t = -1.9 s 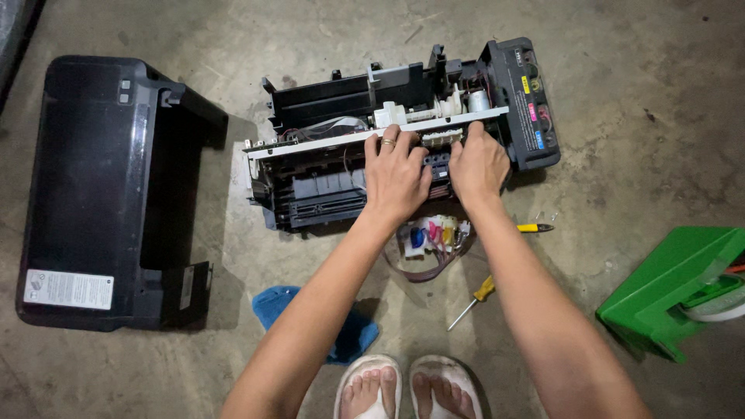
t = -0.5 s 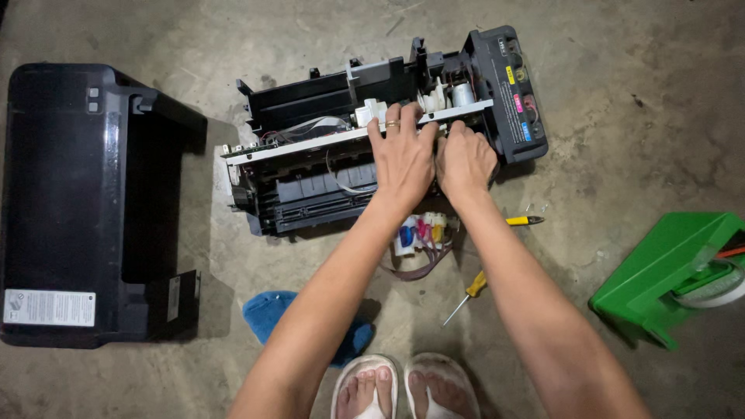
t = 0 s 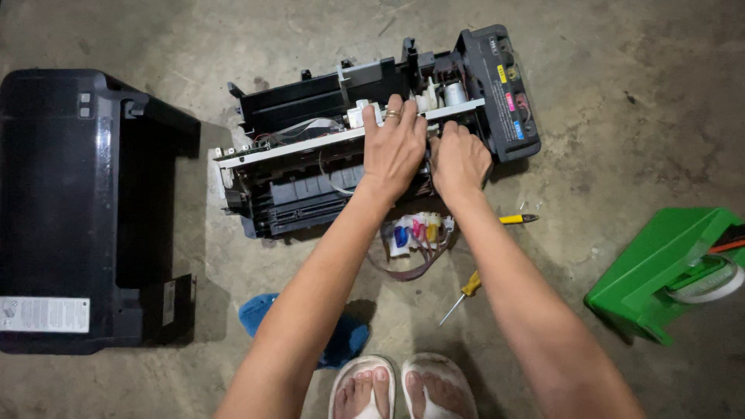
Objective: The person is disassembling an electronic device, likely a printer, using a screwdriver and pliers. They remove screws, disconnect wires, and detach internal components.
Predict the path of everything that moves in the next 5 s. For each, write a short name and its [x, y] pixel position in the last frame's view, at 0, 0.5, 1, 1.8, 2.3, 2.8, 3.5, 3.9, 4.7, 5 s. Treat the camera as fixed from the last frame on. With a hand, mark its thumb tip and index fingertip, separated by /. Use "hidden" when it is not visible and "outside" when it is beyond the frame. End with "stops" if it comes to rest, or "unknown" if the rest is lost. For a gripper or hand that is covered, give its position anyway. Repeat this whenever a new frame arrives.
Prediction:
left hand: [418, 132]/[415, 123] [428, 134]/[418, 122] [403, 139]/[402, 127] [412, 155]/[407, 143] [414, 157]/[410, 148] [410, 164]/[412, 145] [408, 150]/[401, 149] [405, 138]/[406, 122] [416, 128]/[414, 118] [417, 125]/[413, 119]
right hand: [433, 139]/[449, 138] [432, 139]/[446, 134] [457, 151]/[457, 135] [445, 162]/[441, 158] [434, 165]/[433, 151] [432, 163]/[431, 152] [427, 156]/[424, 145] [429, 159]/[422, 142] [428, 165]/[424, 150] [427, 168]/[426, 163]

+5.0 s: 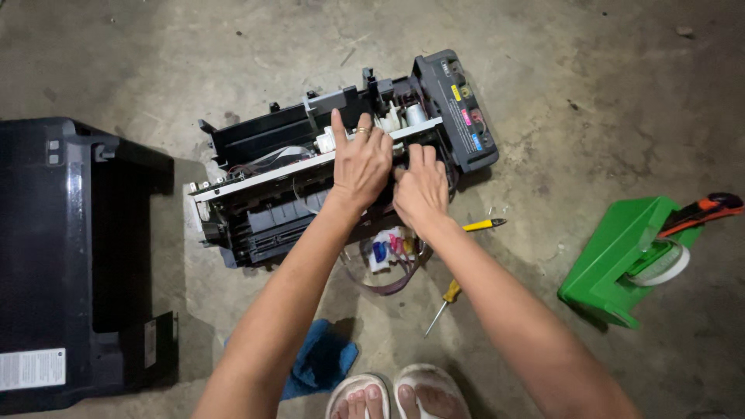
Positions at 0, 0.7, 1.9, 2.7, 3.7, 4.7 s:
yellow-handled paintbrush: [471, 227] [471, 227] [471, 227] [471, 227] [469, 235] [492, 226]
left hand: [385, 147]/[381, 143] [388, 140]/[388, 128] [374, 167]/[365, 160] [381, 167]/[374, 152] [376, 232]/[388, 219] [391, 226]/[389, 218]
right hand: [399, 186]/[397, 182] [401, 181]/[399, 173] [415, 156]/[428, 149] [402, 149]/[417, 151] [491, 228]/[485, 220] [530, 204]/[529, 194]

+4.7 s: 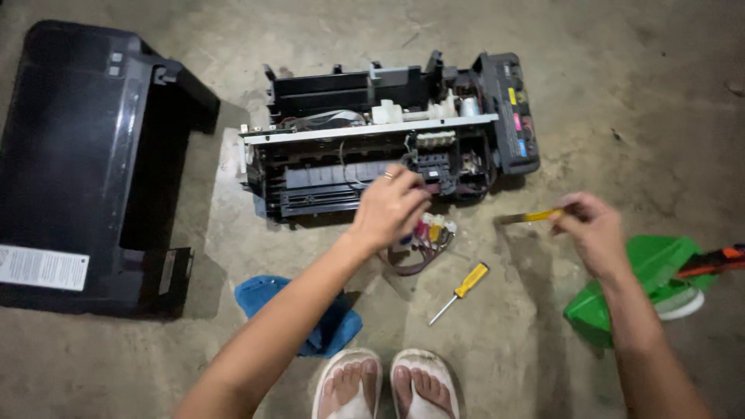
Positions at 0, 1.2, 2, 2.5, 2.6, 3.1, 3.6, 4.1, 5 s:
yellow-handled paintbrush: [538, 216] [446, 150] [430, 110] [447, 137] [463, 124] [531, 144] [524, 155] [533, 151] [422, 151]
left hand: [425, 206]/[427, 197] [423, 196]/[422, 185] [423, 197]/[411, 194] [422, 200]/[409, 195] [421, 200]/[409, 195] [415, 195]/[418, 169] stops
right hand: [555, 214]/[555, 205] [458, 178]/[462, 170] [437, 132]/[443, 124] [452, 129]/[455, 129] [479, 110]/[479, 115] [573, 131]/[560, 138] [569, 139]/[545, 147] [585, 134]/[558, 142] [415, 183]/[427, 168]

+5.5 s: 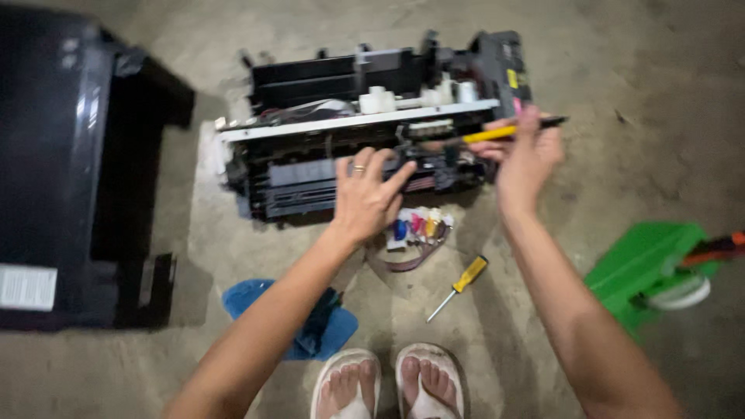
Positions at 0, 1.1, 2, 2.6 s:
yellow-handled paintbrush: [491, 134] [506, 224] [514, 227] [514, 227]
colored ink dampers with tubes: [417, 227] [422, 224] [413, 224] [428, 209]
left hand: [399, 196]/[413, 164] [406, 246]/[422, 202] [390, 241]/[417, 199] [424, 237]/[428, 172]
right hand: [531, 111]/[513, 115] [533, 223]/[513, 223] [422, 212]/[425, 214] [449, 204]/[445, 197]

